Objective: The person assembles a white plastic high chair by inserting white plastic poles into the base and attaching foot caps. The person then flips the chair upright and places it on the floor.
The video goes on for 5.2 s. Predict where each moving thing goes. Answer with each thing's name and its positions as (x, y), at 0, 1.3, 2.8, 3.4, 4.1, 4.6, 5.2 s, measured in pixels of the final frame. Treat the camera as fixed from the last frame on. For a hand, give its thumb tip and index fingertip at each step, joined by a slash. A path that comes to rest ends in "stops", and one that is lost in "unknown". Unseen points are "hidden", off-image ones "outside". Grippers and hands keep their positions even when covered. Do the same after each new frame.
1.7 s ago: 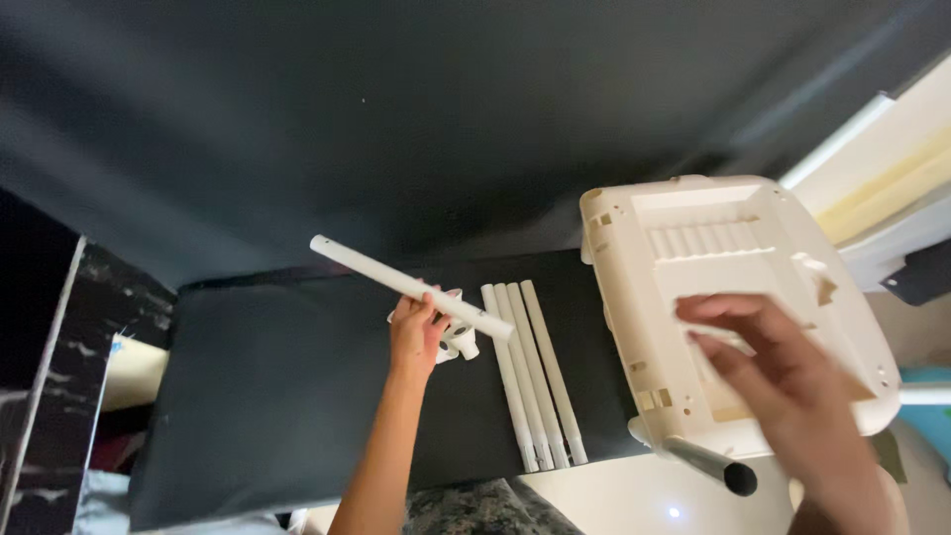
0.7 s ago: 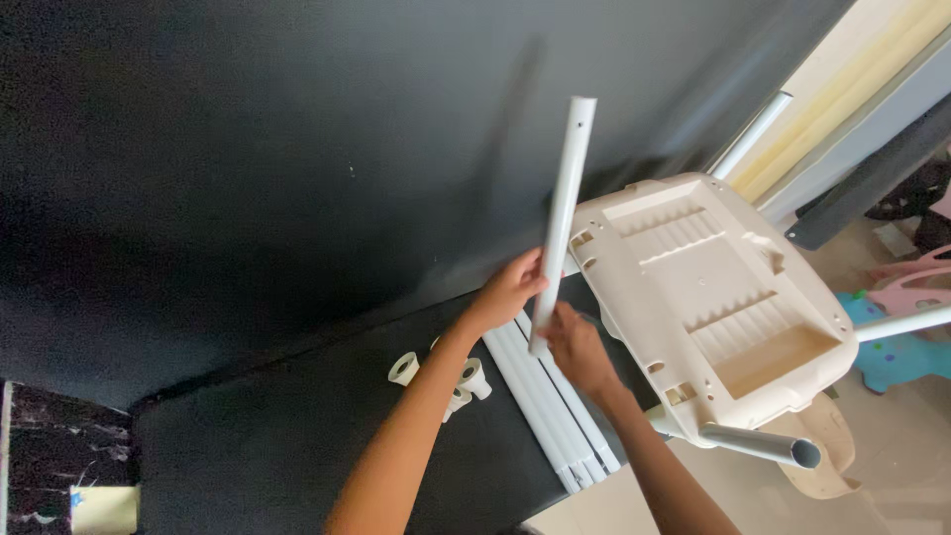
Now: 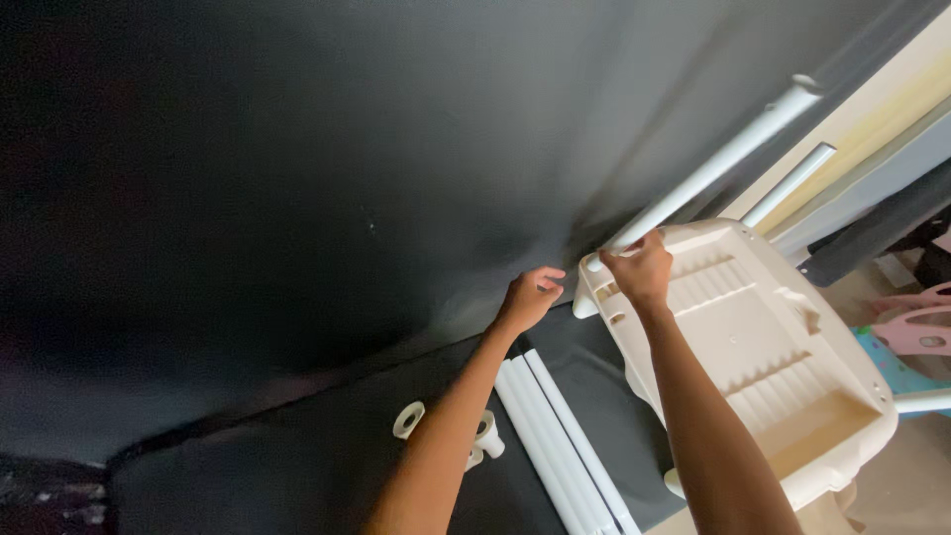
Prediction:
white plastic pole: (701, 175) (635, 178) (618, 185) (634, 193) (604, 194) (604, 202) (603, 205)
left hand: (560, 289)/(562, 274) (617, 236)/(618, 222) (612, 245)/(613, 233) (607, 255)/(612, 241) (627, 203)/(615, 225) (616, 203)/(612, 221) (630, 220)/(612, 239)
right hand: (602, 251)/(630, 236) (588, 247)/(611, 237) (611, 225)/(631, 185) (612, 200)/(620, 190) (598, 306)/(632, 257) (598, 300)/(638, 253) (606, 313)/(639, 256)

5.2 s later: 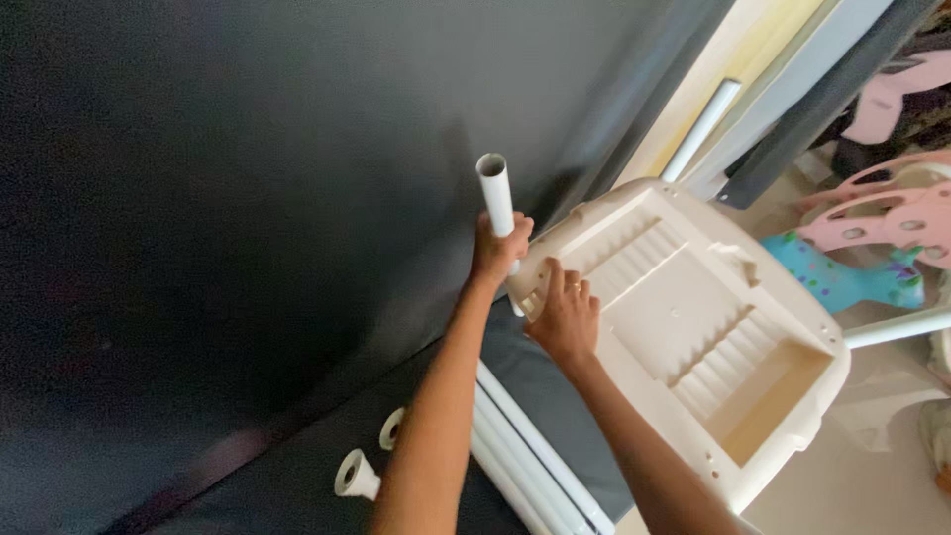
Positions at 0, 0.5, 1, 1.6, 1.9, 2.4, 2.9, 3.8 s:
white plastic pole: (501, 213) (497, 217) (503, 226) (494, 236) (487, 223) (492, 231) (497, 223) (503, 230)
left hand: (532, 223)/(518, 247) (533, 229)/(508, 247) (547, 199)/(510, 221) (538, 212)/(501, 233) (509, 193)/(508, 221) (520, 206)/(501, 233) (518, 195)/(519, 227) (519, 257)/(520, 247)

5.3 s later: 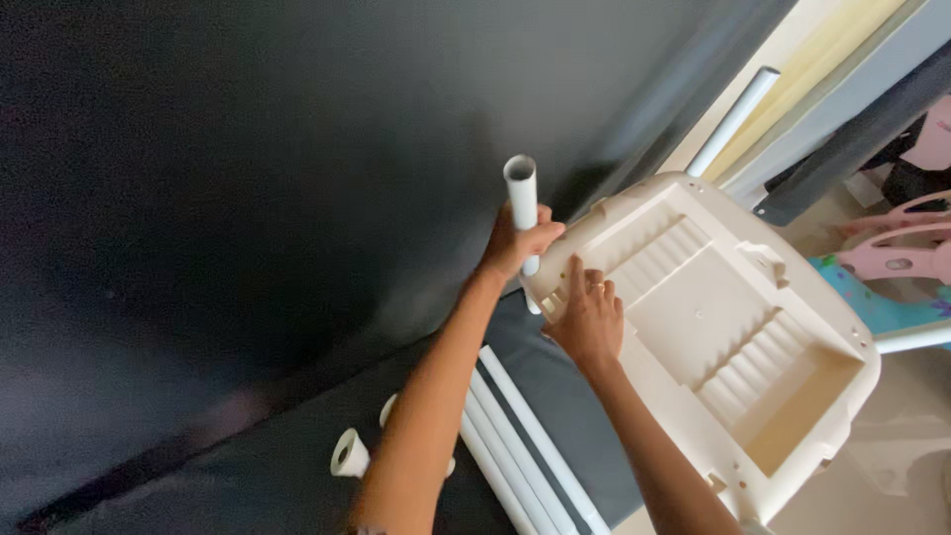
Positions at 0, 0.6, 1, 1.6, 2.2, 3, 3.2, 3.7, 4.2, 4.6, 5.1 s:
white plastic pole: (525, 214) (524, 208) (524, 214) (547, 202) (549, 204) (549, 204) (549, 204) (522, 199) (567, 184) (574, 212) (582, 210)
white plastic pole: (542, 441) (542, 441) (542, 441) (542, 441) (542, 441) (542, 441) (556, 455) (533, 432) stops
cream plastic high chair seat base: (703, 334) (697, 320) (702, 327) (712, 315) (711, 333) (711, 333) (711, 333) (694, 319) (711, 297) (731, 284) (717, 287)
left hand: (565, 225)/(539, 244) (564, 208)/(548, 227) (559, 224)/(526, 237) (557, 237)/(552, 208) (515, 288)/(498, 235) (436, 487)/(440, 455) (445, 483)/(450, 452) (544, 228)/(515, 148) (564, 231)/(552, 195) (570, 245)/(578, 213) (580, 251)/(581, 212)
right hand: (549, 331)/(578, 254) (549, 325)/(578, 249) (552, 327)/(575, 254) (558, 325)/(579, 255) (547, 367)/(570, 298) outside/(577, 508) (555, 521)/(559, 493) (551, 339)/(581, 262) (588, 340)/(587, 260) (600, 340)/(596, 265) (601, 338)/(602, 265)

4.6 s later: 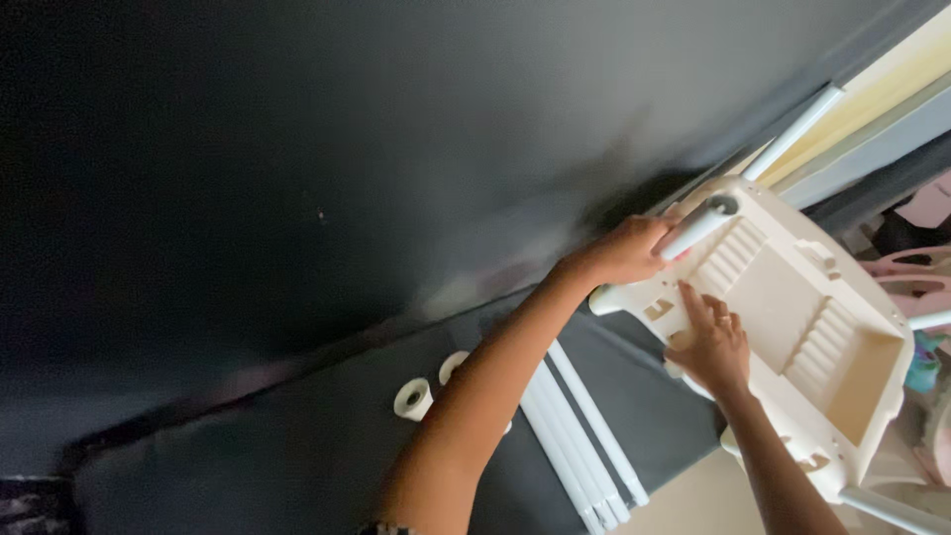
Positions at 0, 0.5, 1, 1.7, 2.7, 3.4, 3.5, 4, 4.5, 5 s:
white plastic pole: (692, 229) (711, 229) (718, 231) (665, 216) stops
white plastic pole: (547, 446) (547, 446) (547, 446) (547, 446) (547, 446) (511, 452) (529, 464) (582, 479) (607, 492) (576, 491)
white flared foot cap: (515, 458) (515, 458) (515, 458) (515, 458) (515, 458) (484, 426) (471, 417) (464, 424) (479, 431) (518, 433)
cream plastic high chair seat base: (776, 322) (764, 323) (773, 324) (749, 354) (736, 362) stops
left hand: (672, 259)/(686, 231) (681, 266)/(691, 231) (692, 268)/(695, 243) (524, 351)/(527, 333) (477, 420)/(455, 392) (462, 404)/(433, 377) (431, 389)/(415, 372) (404, 364)/(405, 355) (424, 365)/(411, 346) (456, 377)/(443, 342)
right hand: (669, 353)/(683, 282) (668, 352)/(686, 283) (676, 350)/(692, 284) (631, 344)/(669, 291) (543, 464)/(544, 448) (501, 454)/(512, 437) (508, 460)/(521, 436) (548, 467)/(531, 430) (556, 472)/(542, 433) (540, 470)/(520, 443)

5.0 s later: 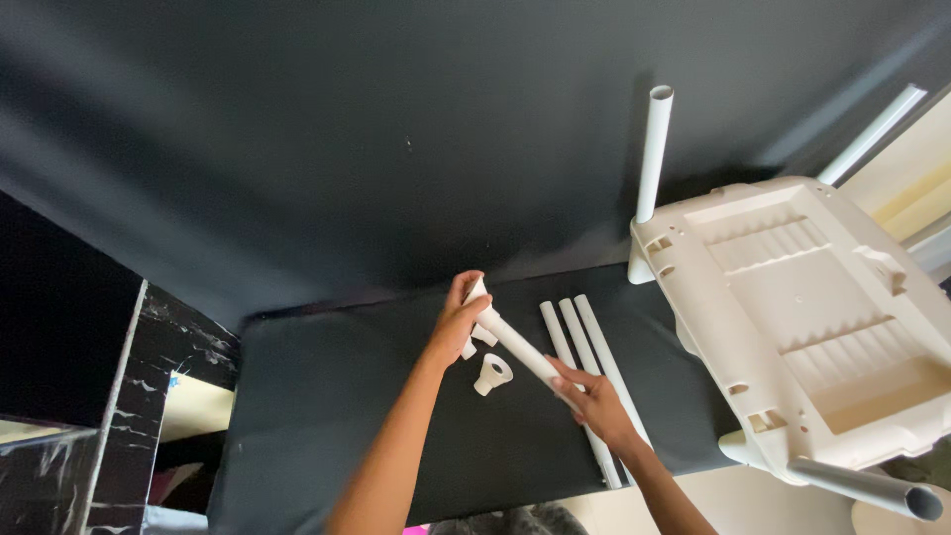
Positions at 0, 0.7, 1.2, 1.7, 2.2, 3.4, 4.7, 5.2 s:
white plastic pole: (562, 382) (505, 401) (477, 416) (499, 374) stops
white plastic pole: (580, 395) (580, 395) (578, 387) (578, 380) (601, 389) (587, 417) (571, 400) (571, 400)
white plastic pole: (599, 386) (599, 386) (599, 386) (599, 386) (599, 386) (599, 386) (603, 386) (583, 371)
white flared foot cap: (480, 300) (428, 309) (397, 355) (420, 318) stops
white flared foot cap: (492, 373) (492, 373) (492, 373) (498, 366) (488, 311) (510, 306) (522, 303) (522, 303)
white flared foot cap: (467, 348) (467, 348) (467, 348) (467, 348) hidden hidden (473, 305) (477, 301)
left hand: (488, 298)/(483, 275) (434, 314)/(414, 289) (412, 352)/(396, 348) (522, 380)/(498, 342) (484, 297)/(491, 303) (524, 315)/(524, 296) (480, 301)/(468, 292) (471, 278)/(475, 281)
right hand: (554, 380)/(546, 363) (500, 384)/(491, 386) (550, 389)/(569, 369) (568, 382)/(580, 358) (577, 388)/(575, 355) (574, 382)/(550, 377) (589, 385)/(603, 367) (557, 370)/(561, 339)

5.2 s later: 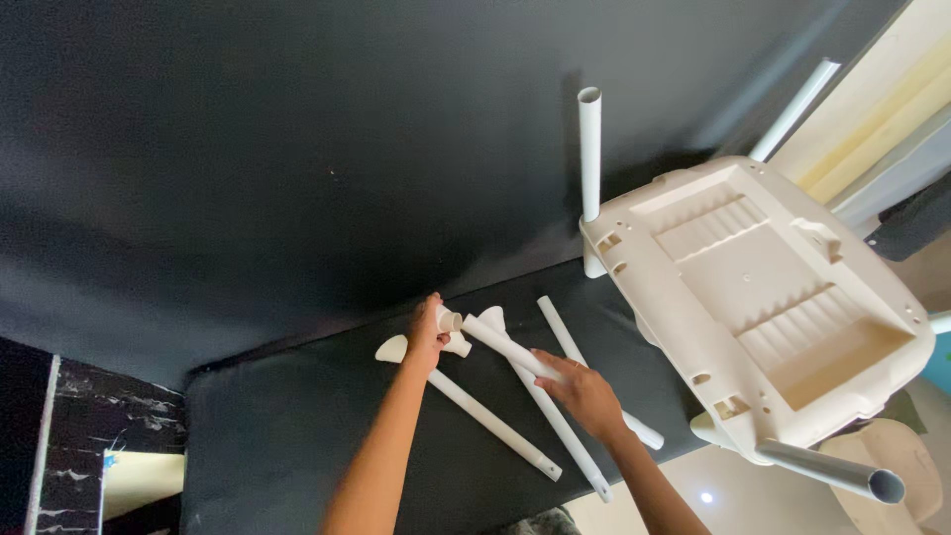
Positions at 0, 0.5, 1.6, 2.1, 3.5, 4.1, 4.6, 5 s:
white plastic pole: (562, 380) (565, 383) (495, 426) (482, 450) (464, 460) stops
white plastic pole: (584, 370) (584, 370) (584, 370) (587, 377) (542, 360) (537, 367) (522, 394) (529, 396)
white flared foot cap: (446, 320) (441, 321) (402, 369) (383, 399) (347, 419) stops
white flared foot cap: (458, 345) (458, 345) (458, 345) (458, 345) (426, 303) (391, 317) (411, 305) (428, 285)
left hand: (437, 297)/(441, 299) (444, 298)/(440, 301) (407, 347)/(403, 346) (392, 382)/(387, 386) (441, 300)/(448, 308) (427, 307)/(424, 305) (443, 295)/(443, 278) (464, 301)/(459, 291)
right hand: (536, 383)/(536, 349) (535, 386)/(529, 353) (543, 378)/(544, 367) (588, 389)/(596, 369) (543, 379)/(539, 347) (527, 378)/(518, 349) (522, 384)/(510, 374) (520, 370)/(514, 352)

